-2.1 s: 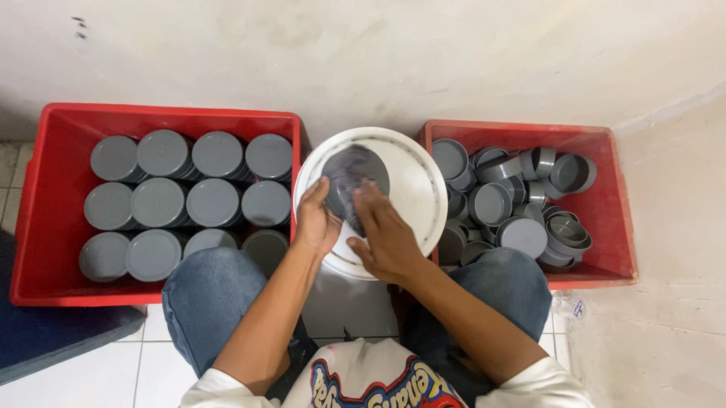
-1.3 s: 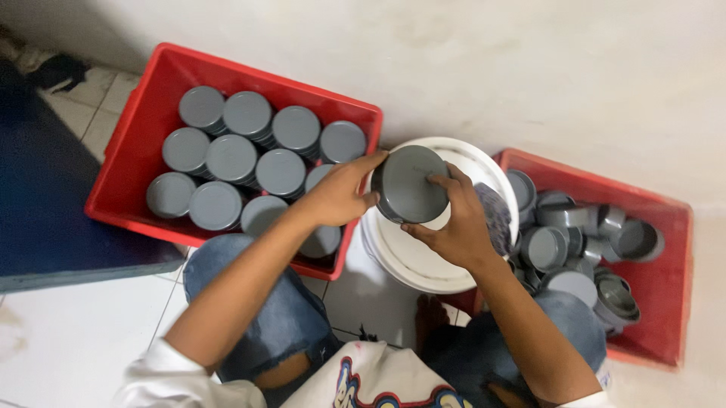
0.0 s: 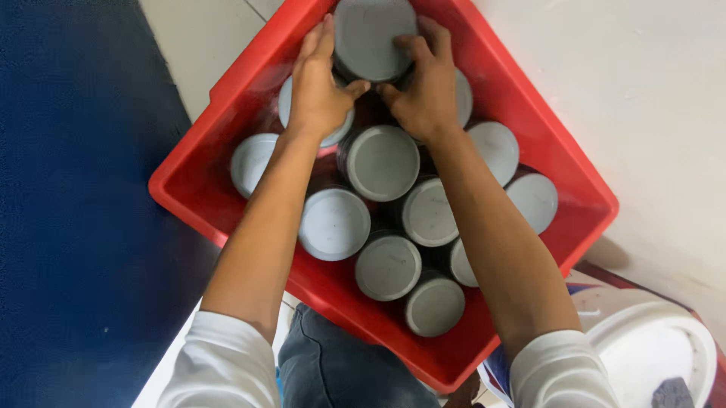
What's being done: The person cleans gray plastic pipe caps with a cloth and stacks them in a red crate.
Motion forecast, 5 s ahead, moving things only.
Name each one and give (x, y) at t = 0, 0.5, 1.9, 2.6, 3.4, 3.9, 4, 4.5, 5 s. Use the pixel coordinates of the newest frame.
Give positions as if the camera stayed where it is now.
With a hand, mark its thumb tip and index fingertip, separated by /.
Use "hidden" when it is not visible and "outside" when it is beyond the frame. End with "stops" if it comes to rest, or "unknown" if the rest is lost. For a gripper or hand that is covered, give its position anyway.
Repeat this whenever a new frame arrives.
dark patterned cloth: (673, 396) (673, 396) (673, 396) (673, 396) (673, 396) (673, 396) (532, 345) (497, 327) (490, 303)
gray plastic pipe cap: (374, 36) (465, 24) hidden hidden (249, 17) stops
gray plastic pipe cap: hidden hidden hidden (608, 350) outside outside (524, 399) (501, 382) (502, 379)
left hand: (369, 87)/(327, 15) (454, 87)/outside (581, 332)/(592, 308) (619, 354)/(616, 336) outside/(701, 404) outside/(556, 368) outside/(532, 365) outside/(509, 341) (469, 407)/(507, 335)
right hand: (384, 89)/(399, 41) (478, 107)/(522, 56) (592, 350)/(602, 341) (584, 358)/(583, 361) (649, 399)/(643, 387) outside outside (508, 401)/(522, 396) (489, 363)/(487, 346)

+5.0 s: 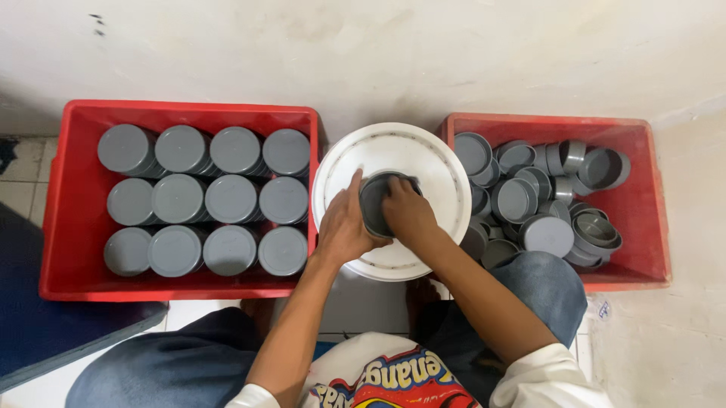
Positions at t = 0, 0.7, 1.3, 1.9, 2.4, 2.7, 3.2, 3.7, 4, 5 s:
dark patterned cloth: (399, 185) (391, 215) (386, 207) (388, 211) (429, 170) (430, 150) (403, 218) (412, 183) (383, 171) (406, 195)
gray plastic pipe cap: (387, 203) (394, 202) (398, 202) (397, 204) (392, 189) (410, 197) (381, 173) (393, 189) (410, 195) (259, 169)
left hand: (389, 243)/(357, 171) (393, 237)/(361, 170) (377, 234)/(363, 169) (395, 241)/(363, 167) (406, 214)/(407, 210) (401, 212)/(407, 217) (356, 182)/(362, 182) (358, 184)/(369, 185) (370, 196)/(379, 196) (243, 211)/(225, 144)
right hand: (398, 211)/(391, 203) (390, 246)/(393, 245) (380, 249)/(369, 212) (395, 238)/(388, 237) (460, 207)/(447, 189) (437, 194)/(430, 162) (414, 231)/(407, 201) (400, 234)/(401, 201) (370, 243)/(376, 188) (268, 213)/(274, 153)

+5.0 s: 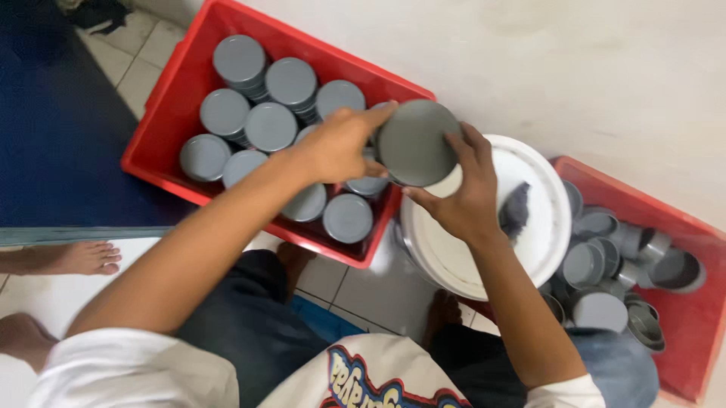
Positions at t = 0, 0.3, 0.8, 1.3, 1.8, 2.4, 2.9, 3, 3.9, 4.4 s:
gray plastic pipe cap: (417, 143) (264, 98) (209, 97) (222, 99) (217, 111) stops
gray plastic pipe cap: (599, 314) (599, 314) (599, 314) (599, 314) (599, 314) (599, 314) (599, 314) (604, 319) (628, 309) (617, 308)
left hand: (384, 176)/(397, 106) (247, 138)/(228, 81) (209, 126)/(187, 107) (228, 131)/(201, 105) (226, 131)/(205, 100) (501, 218)/(528, 160) (638, 291)/(640, 266) (608, 283)/(591, 263) (560, 290)/(544, 268) (545, 242)/(546, 213)
right hand: (405, 188)/(448, 135) (271, 145)/(282, 84) (221, 126)/(217, 86) (234, 127)/(235, 97) (297, 134)/(294, 100) (536, 228)/(548, 197) (662, 324)/(664, 304) (647, 328)/(647, 314) (638, 341)/(635, 324) (581, 273)/(589, 253)

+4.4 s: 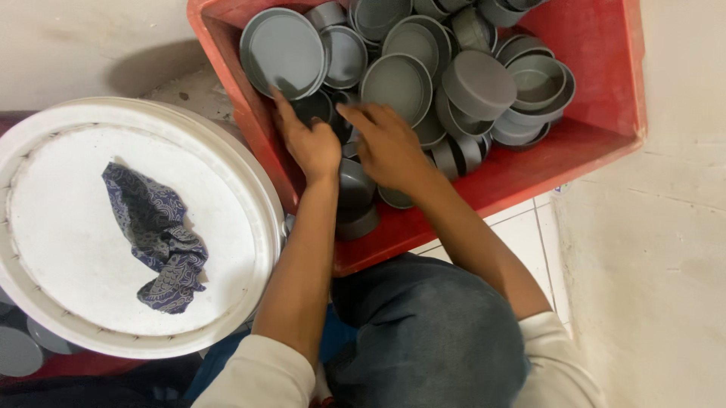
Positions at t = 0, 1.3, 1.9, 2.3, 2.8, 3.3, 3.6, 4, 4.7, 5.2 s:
dark patterned cloth: (157, 236) (157, 236) (157, 236) (157, 236) (144, 216) (64, 340) (148, 309) (88, 289) (116, 250) outside
gray plastic pipe cap: (282, 52) (329, 116) (338, 211) (55, 306) (96, 313) (127, 279) (126, 285) (106, 301) (97, 289) (69, 326)
left hand: (312, 119)/(271, 87) (352, 161)/(299, 112) (365, 300)/(219, 202) outside (121, 395)/outside (134, 342)/(3, 309) (116, 352)/(21, 300) (74, 372)/(3, 318) (132, 354)/(137, 338) (34, 394)/(46, 405)
right hand: (359, 138)/(340, 107) (360, 150)/(357, 140) (385, 300)/(396, 247) outside/(21, 363) (162, 245)/(139, 219) outside/(92, 348) (113, 365)/(186, 310) (77, 352)/(105, 292) (137, 273)/(124, 243) (35, 333)/outside

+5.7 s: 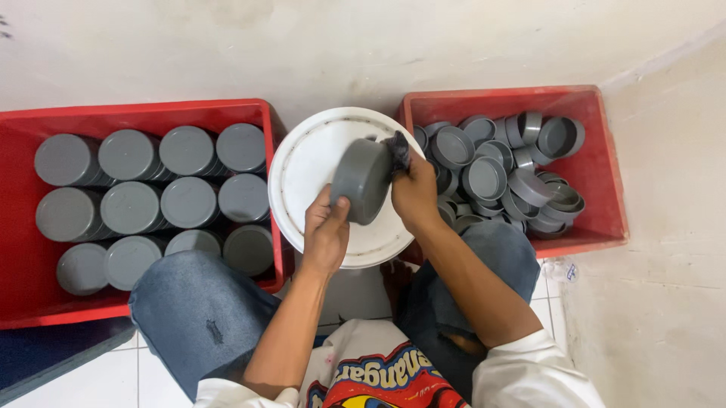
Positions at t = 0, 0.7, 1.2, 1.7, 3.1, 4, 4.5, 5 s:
dark patterned cloth: (396, 152) (350, 186) (353, 181) (336, 209) hidden (416, 166) stops
gray plastic pipe cap: (363, 180) (357, 167) (357, 191) (366, 188) (327, 197) (30, 260) (20, 276) (37, 272)
left hand: (349, 187)/(359, 194) (347, 187)/(357, 191) (330, 192)/(341, 185) (329, 195)/(342, 191) (286, 199)/(297, 169) (43, 297)/(1, 279) (43, 283)/(13, 283) (46, 276)/(41, 277)
right hand: (403, 168)/(381, 147) (359, 190)/(357, 196) (365, 181)/(355, 176) (345, 204)/(346, 220) (343, 239)/(348, 180) (76, 286)/(49, 240) (60, 281)/(47, 259) (89, 276)/(65, 262)

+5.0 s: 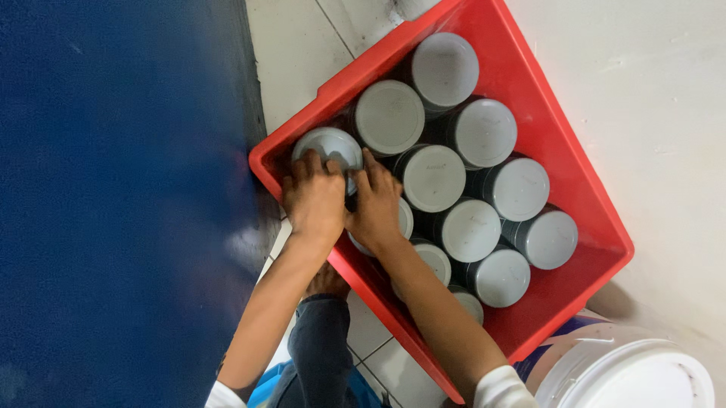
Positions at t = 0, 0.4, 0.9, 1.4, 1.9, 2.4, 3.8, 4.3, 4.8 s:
gray plastic pipe cap: (383, 224) (383, 224) (376, 224) (373, 182) (328, 158) (333, 158) hidden hidden hidden
gray plastic pipe cap: hidden hidden hidden hidden (370, 206) (376, 214) (323, 157) (329, 157) (335, 158)
left hand: (330, 174)/(327, 171) (345, 202)/(335, 168) (343, 197)/(339, 165) (293, 176)/(313, 154) (310, 166)/(324, 154) (355, 190)/(338, 142) (305, 200)/(296, 150) (357, 181)/(331, 142) (360, 191)/(336, 143)
right hand: (342, 201)/(350, 175) (376, 265)/(383, 215) (377, 262)/(382, 218) (359, 221)/(381, 169) (355, 199)/(384, 154) (382, 253)/(368, 209) (337, 217)/(356, 146) (404, 215)/(441, 159) (412, 189)/(394, 175)

